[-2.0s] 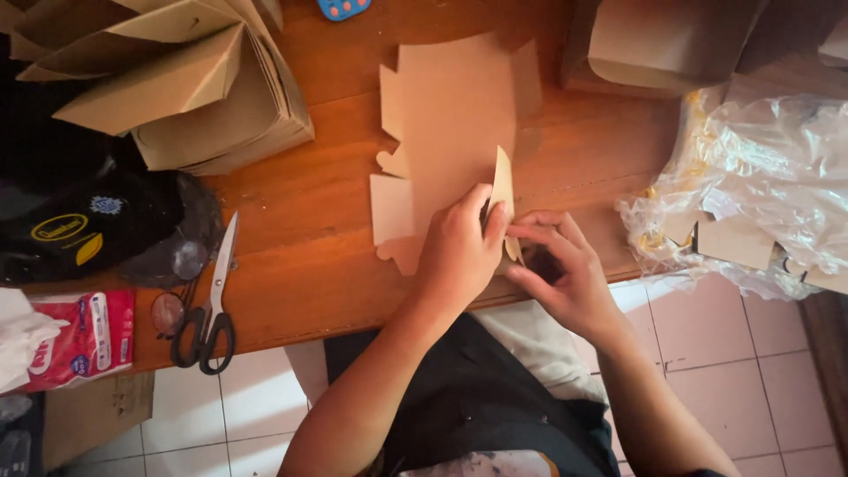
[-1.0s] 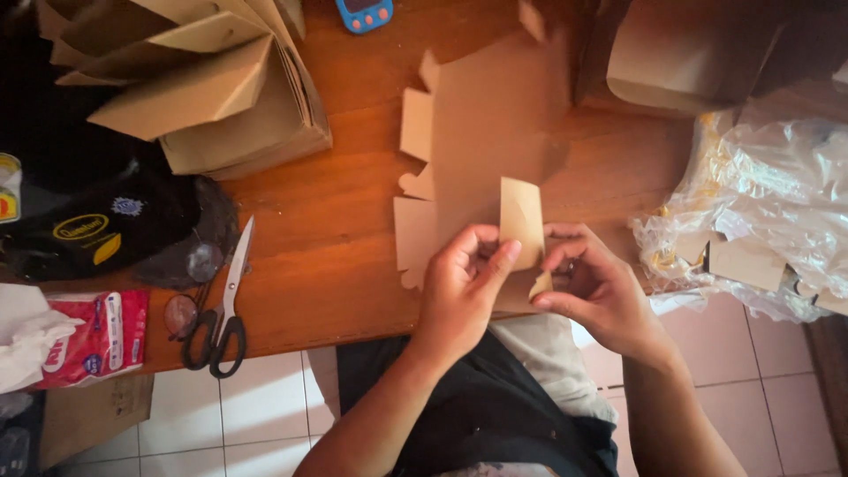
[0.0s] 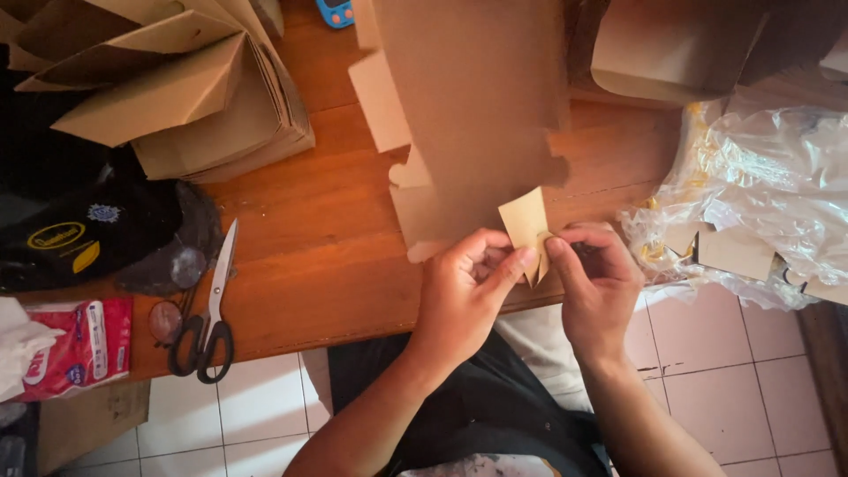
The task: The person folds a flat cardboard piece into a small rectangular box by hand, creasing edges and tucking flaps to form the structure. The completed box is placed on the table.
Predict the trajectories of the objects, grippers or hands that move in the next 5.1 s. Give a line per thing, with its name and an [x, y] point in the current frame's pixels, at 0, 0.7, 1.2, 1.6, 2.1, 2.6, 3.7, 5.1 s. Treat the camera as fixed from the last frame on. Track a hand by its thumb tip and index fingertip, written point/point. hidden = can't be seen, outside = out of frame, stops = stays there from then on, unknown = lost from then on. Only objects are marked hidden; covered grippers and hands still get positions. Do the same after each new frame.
brown cardboard box blank: [470, 133] [485, 135] [486, 152] [487, 154] [479, 163] [457, 167] [467, 158] [519, 149]
left hand: [530, 251]/[526, 254] [534, 257]/[525, 250] [533, 254]/[524, 248] [538, 264]/[529, 271] [520, 256]/[511, 258] [513, 240]/[506, 243] [498, 232]/[498, 229] [537, 252]/[520, 263]
right hand: [549, 241]/[562, 236] [543, 255]/[551, 247] [543, 264]/[551, 252] [540, 273]/[547, 258] [525, 269]/[536, 252] [529, 273]/[539, 240] [527, 267]/[522, 273] [557, 251]/[570, 252]

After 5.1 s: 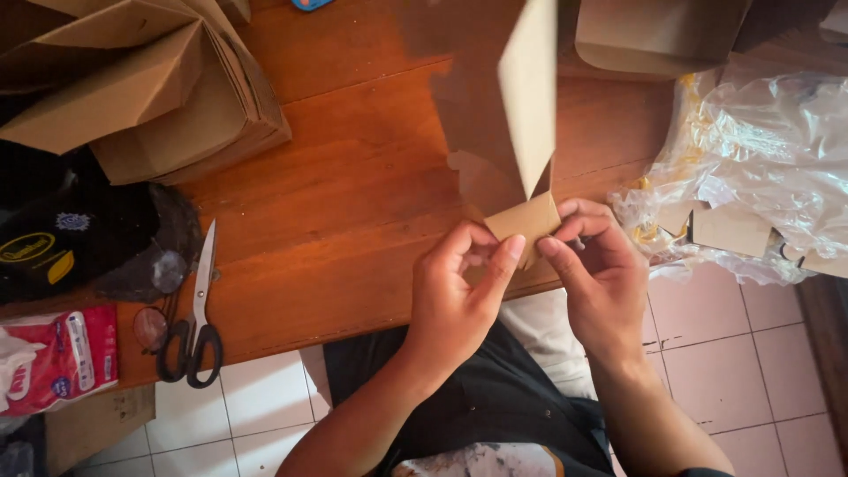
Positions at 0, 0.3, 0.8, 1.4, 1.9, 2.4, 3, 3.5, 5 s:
brown cardboard box blank: [501, 133] [442, 145] [509, 128] [515, 197] [483, 178] [461, 175] [454, 170] [461, 169] [459, 225]
left hand: [522, 243]/[506, 254] [517, 247]/[507, 254] [512, 237]/[515, 251] [493, 283]/[484, 292] [442, 233]/[433, 251] [442, 230]/[435, 244] [461, 233]/[449, 229] [498, 252]/[505, 239] [394, 217]/[378, 189]
right hand: [545, 239]/[559, 240] [530, 242]/[544, 233] [519, 245]/[544, 213] [534, 237]/[552, 226] [479, 240]/[480, 234] [461, 254]/[458, 249] [487, 264]/[485, 260] [496, 248]/[512, 236] [575, 170]/[576, 162]

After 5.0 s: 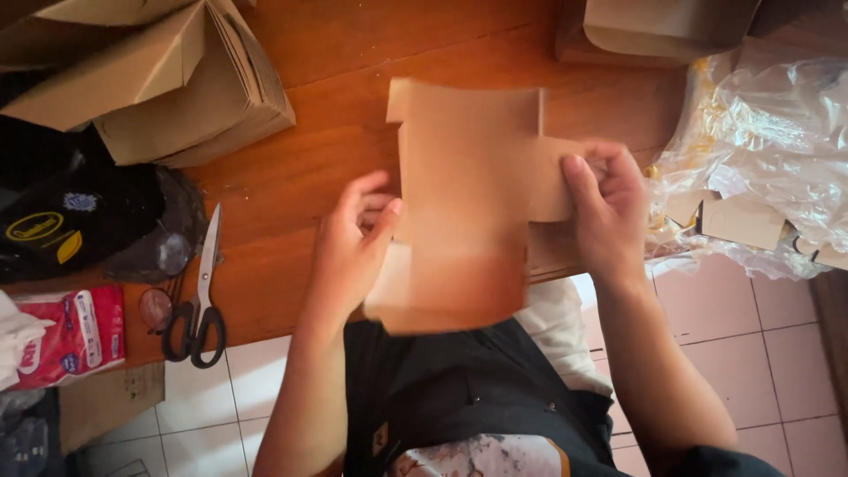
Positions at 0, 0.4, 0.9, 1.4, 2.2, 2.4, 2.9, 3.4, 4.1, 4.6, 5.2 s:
brown cardboard box blank: [464, 212] [463, 222] [461, 231] [489, 185] [425, 174] [414, 172] [429, 217] [421, 222] [425, 181] [417, 170] [437, 158]
left hand: [398, 202]/[382, 174] [417, 230]/[384, 187] [373, 261]/[400, 238] [526, 331]/[487, 256] [466, 259]/[460, 266] [448, 253]/[441, 261] [429, 305]/[465, 278] [340, 296]/[386, 265] [407, 244]/[378, 230] [452, 252]/[449, 211] [377, 243]/[356, 234]
right hand: [583, 157]/[585, 150] [526, 210]/[573, 138] [555, 271]/[523, 245] [513, 278]/[511, 244] [495, 255]/[511, 279] [497, 252]/[520, 278] [529, 233]/[506, 206] [537, 246]/[512, 259] [487, 217]/[523, 171] [459, 204]/[528, 137] [504, 209]/[535, 167]

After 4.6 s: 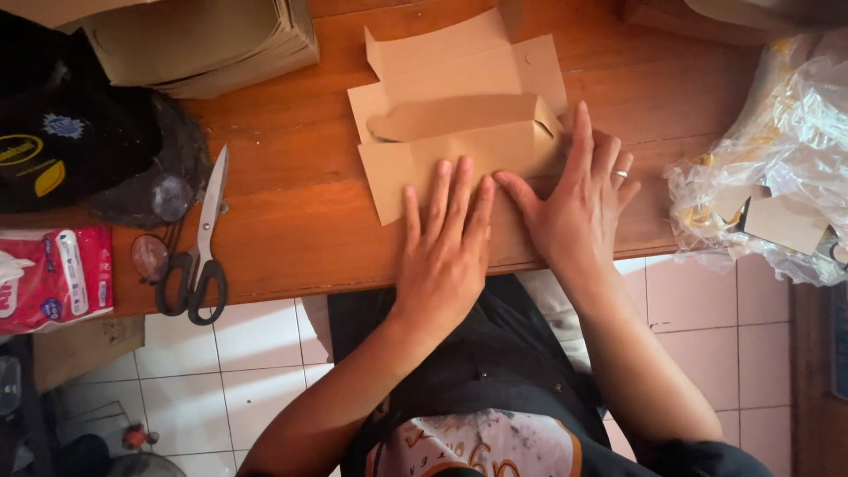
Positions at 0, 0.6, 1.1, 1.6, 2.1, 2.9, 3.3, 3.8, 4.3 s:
brown cardboard box blank: [457, 130] [484, 118] [499, 223] [508, 220] [493, 155] [471, 126] [489, 107] [504, 141] [494, 160]
left hand: [486, 226]/[490, 180] [407, 208]/[386, 195] [425, 237]/[433, 230] [449, 251]/[461, 228] [459, 202]/[403, 194] [486, 239]/[453, 180] [419, 202]/[340, 138] [357, 188]/[366, 160] [428, 95]/[381, 2]
right hand: [497, 174]/[585, 106] [545, 184]/[590, 141] [604, 253]/[654, 204] [587, 239]/[567, 236] [539, 200]/[598, 195] [532, 189]/[614, 112] [547, 175]/[624, 89] [589, 207]/[603, 141] [572, 91]/[634, 14]

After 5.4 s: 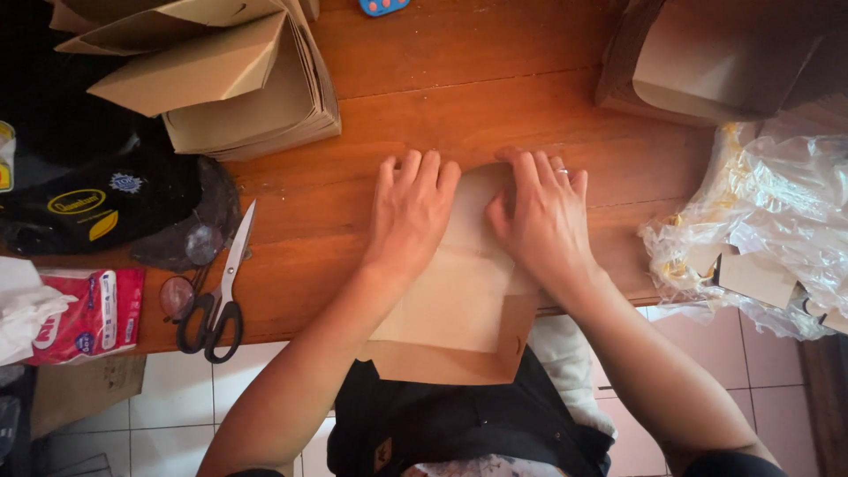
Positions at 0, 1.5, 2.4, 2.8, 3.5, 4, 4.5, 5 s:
brown cardboard box blank: [464, 272] [466, 281] [415, 213] [428, 209] [418, 244] [416, 253] [417, 245] [417, 242]
left hand: [438, 184]/[444, 184] [423, 230]/[381, 199] [339, 230]/[282, 211] [451, 297]/[469, 283] [464, 289]/[459, 266] [479, 277]/[480, 278] [478, 275]/[478, 274] [486, 278]/[492, 266]
right hand: [504, 203]/[503, 161] [518, 177]/[522, 164] [468, 320]/[468, 323] [512, 289]/[507, 287] [487, 297]/[521, 275] [505, 307]/[487, 301] [507, 293]/[496, 283] [502, 293]/[497, 285]

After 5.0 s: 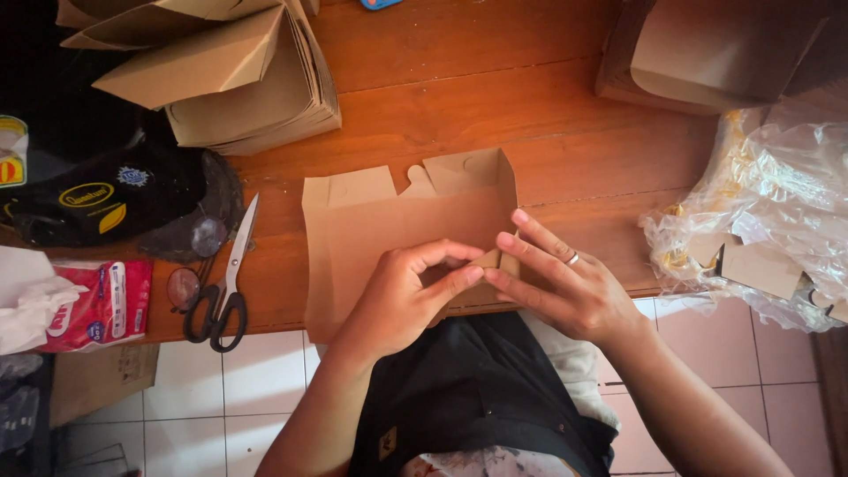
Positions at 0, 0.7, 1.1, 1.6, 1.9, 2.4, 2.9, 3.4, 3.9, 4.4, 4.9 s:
brown cardboard box blank: [413, 236] [417, 228] [432, 204] [448, 212] [451, 205] [464, 213] [457, 219] [455, 219] [465, 212] stops
left hand: [481, 270]/[487, 259] [486, 271]/[489, 255] [454, 248]/[450, 238] [492, 281]/[491, 247] [469, 268]/[472, 252] [505, 278]/[505, 259] [504, 280]/[500, 267] [502, 286]/[501, 267] [507, 282]/[502, 262] [517, 286]/[508, 264] [529, 277]/[514, 263]
right hand: [498, 286]/[492, 277] [487, 272]/[499, 241] [478, 298]/[500, 248] [511, 275]/[552, 250] [502, 295]/[517, 266] [521, 281]/[535, 270] [509, 273]/[533, 264] [508, 273]/[529, 262] [515, 266]/[543, 262] [536, 267]/[537, 257] [531, 262]/[541, 253]

